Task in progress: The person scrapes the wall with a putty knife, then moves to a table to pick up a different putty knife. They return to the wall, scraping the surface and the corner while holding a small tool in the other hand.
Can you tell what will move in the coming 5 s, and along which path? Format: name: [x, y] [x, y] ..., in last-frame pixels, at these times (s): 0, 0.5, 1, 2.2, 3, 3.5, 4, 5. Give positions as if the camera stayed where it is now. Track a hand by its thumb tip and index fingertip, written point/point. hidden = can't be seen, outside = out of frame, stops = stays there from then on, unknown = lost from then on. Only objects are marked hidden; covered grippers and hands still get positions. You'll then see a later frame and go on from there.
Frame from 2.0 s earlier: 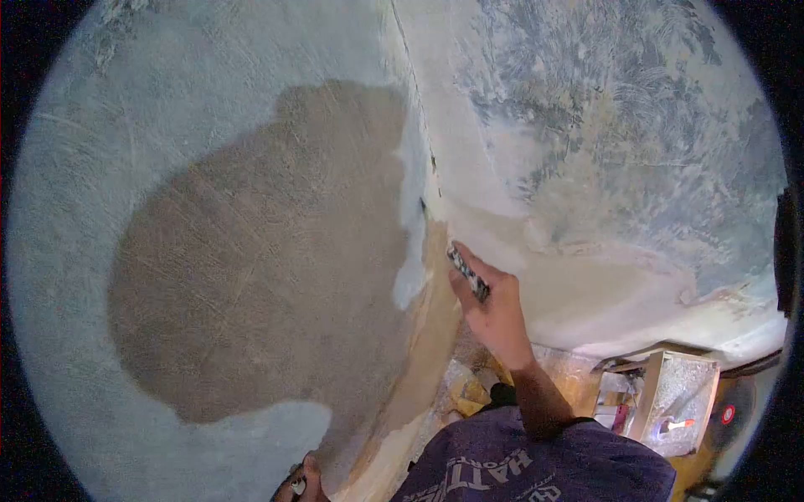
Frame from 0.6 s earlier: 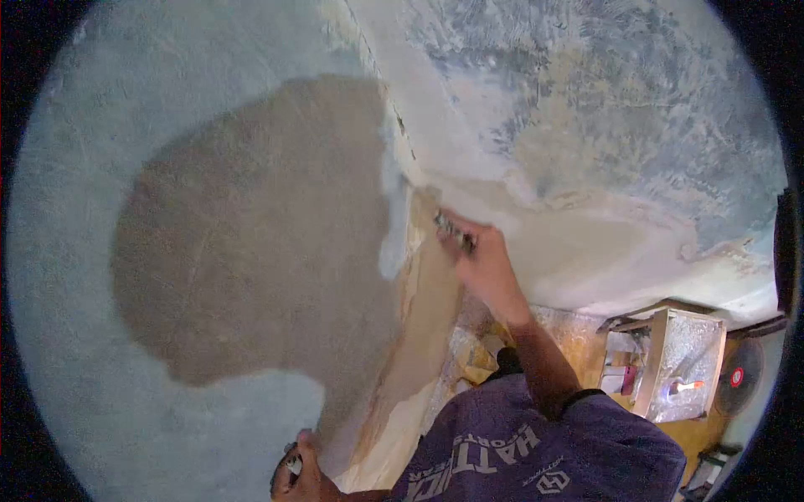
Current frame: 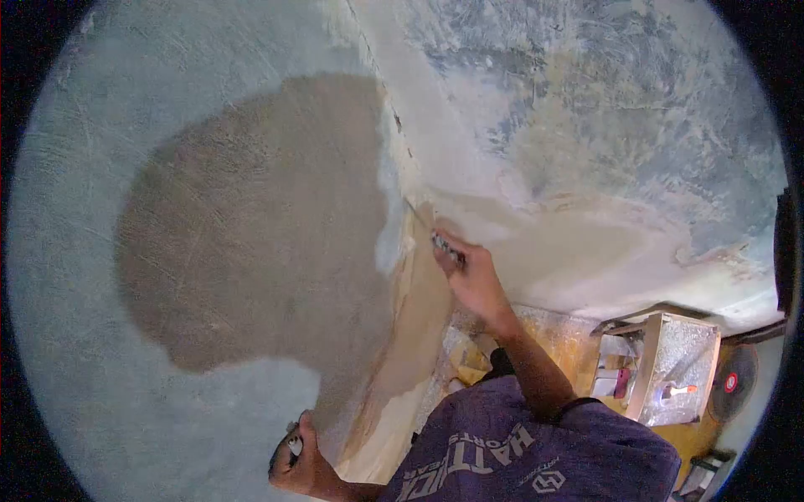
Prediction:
putty knife with black-and-white handle: [437, 240] [451, 241] [426, 147] [438, 234] [436, 220] [457, 277] [499, 303] [446, 252]
small gray hand tool: [294, 444] [296, 444] [307, 440] [312, 438] [313, 437] [319, 446] [314, 445] [311, 438]
left hand: [301, 417]/[298, 428] [301, 420]/[296, 429] [314, 421]/[303, 426] [313, 418]/[310, 423] [316, 415]/[306, 428] [331, 426]/[323, 432] [322, 426]/[316, 427] [322, 420]/[315, 420]
right hand: [441, 253]/[441, 235] [449, 250]/[450, 236] [439, 177]/[437, 134] [443, 252]/[445, 230] [442, 233]/[439, 208] [462, 285]/[467, 272] [500, 319]/[507, 307] [443, 266]/[448, 240]

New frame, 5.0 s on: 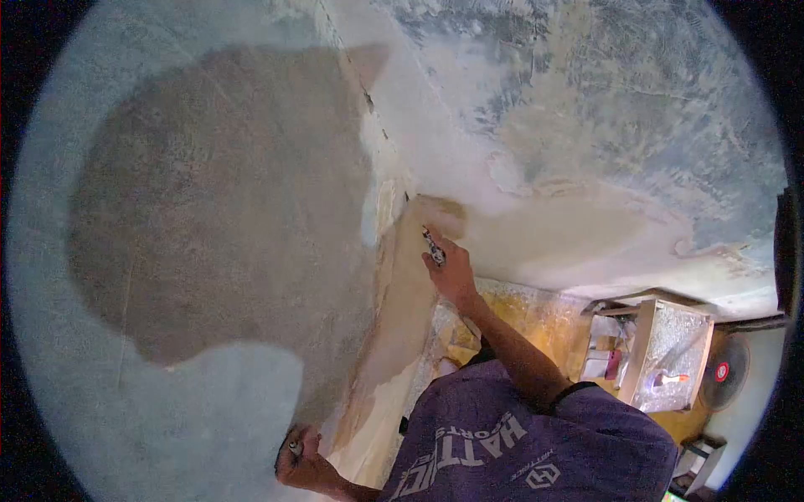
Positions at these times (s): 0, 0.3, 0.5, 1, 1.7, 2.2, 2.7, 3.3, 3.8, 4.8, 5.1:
putty knife with black-and-white handle: [430, 241] [431, 233] [422, 245] [421, 257] [406, 200] [401, 213] [403, 214] [396, 205] [394, 216] [388, 201] [395, 174]
small gray hand tool: [295, 447] [296, 449] [295, 449] [289, 460] stops
left hand: [305, 428]/[298, 428] [306, 426]/[300, 428] [307, 423]/[297, 427] [291, 433]/[283, 438] [286, 434]/[287, 443] [285, 431]/[287, 440] [285, 432]/[287, 438] [289, 433]/[285, 437] [292, 433]/[283, 434] [287, 434]/[285, 435] [284, 433]/[285, 440]
right hand: [426, 256]/[431, 228] [434, 253]/[434, 224] [431, 274]/[429, 242] [419, 276]/[421, 250] [404, 224]/[407, 185] [402, 246]/[397, 193] [412, 250]/[399, 190] [410, 241]/[397, 182] [405, 253]/[394, 191] [397, 229]/[386, 173] [405, 202]/[395, 147]

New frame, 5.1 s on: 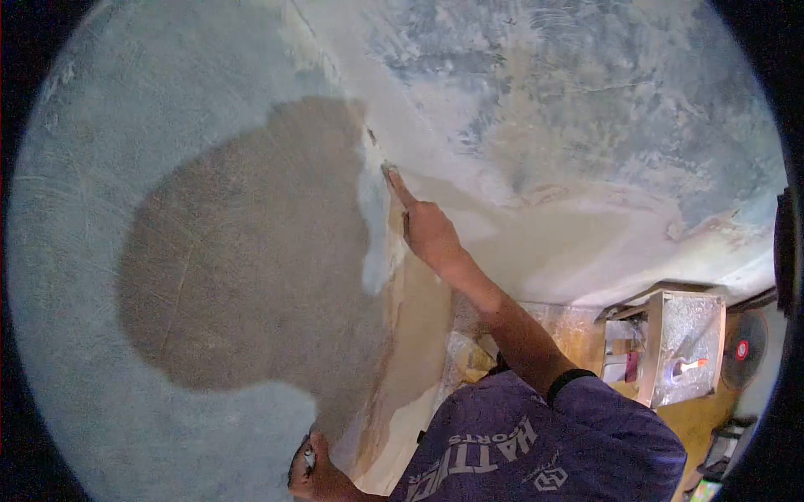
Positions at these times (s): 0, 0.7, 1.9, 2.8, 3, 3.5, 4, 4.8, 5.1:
putty knife with black-and-white handle: [400, 196] [550, 355] [602, 361] [523, 367] [475, 396] [406, 398] [423, 408] [412, 434] [408, 435]
small gray hand tool: [309, 458] hidden [512, 455] [388, 477] [383, 479] [437, 471] [492, 456] [507, 467] [504, 484]
left hand: [309, 433]/[309, 442] [412, 417]/[412, 415] [522, 453]/[512, 442] [395, 473]/[386, 466] [388, 475]/[380, 468] [439, 463]/[431, 462] [491, 446]/[483, 449] [502, 459]/[494, 464] [497, 478]/[490, 482]
right hand: [409, 220]/[397, 172] [541, 359]/[540, 364] [607, 365]/[610, 352] [506, 377]/[507, 374] [458, 411]/[463, 405] [421, 431]/[427, 417] [464, 438]/[460, 425] [436, 451]/[432, 440] [441, 456]/[438, 452]

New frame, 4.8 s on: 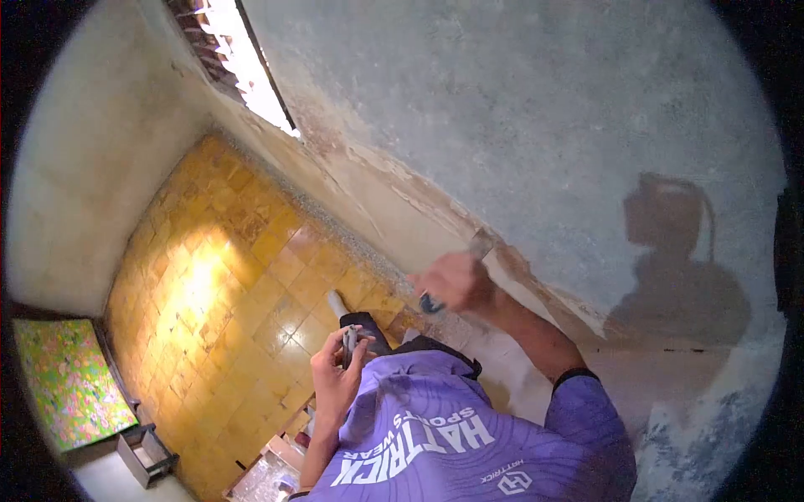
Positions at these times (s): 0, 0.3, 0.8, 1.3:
putty knife with black-and-white handle: [457, 270] [455, 264] [456, 252] [444, 280]
small gray hand tool: [349, 344] [328, 332] [325, 333] [335, 328]
left hand: [364, 344]/[359, 331] [343, 329]/[338, 318] [339, 332]/[333, 319] [351, 327]/[344, 314]
right hand: [419, 283]/[440, 288] [409, 285]/[417, 284] [410, 283]/[402, 274] [400, 309]/[387, 303]

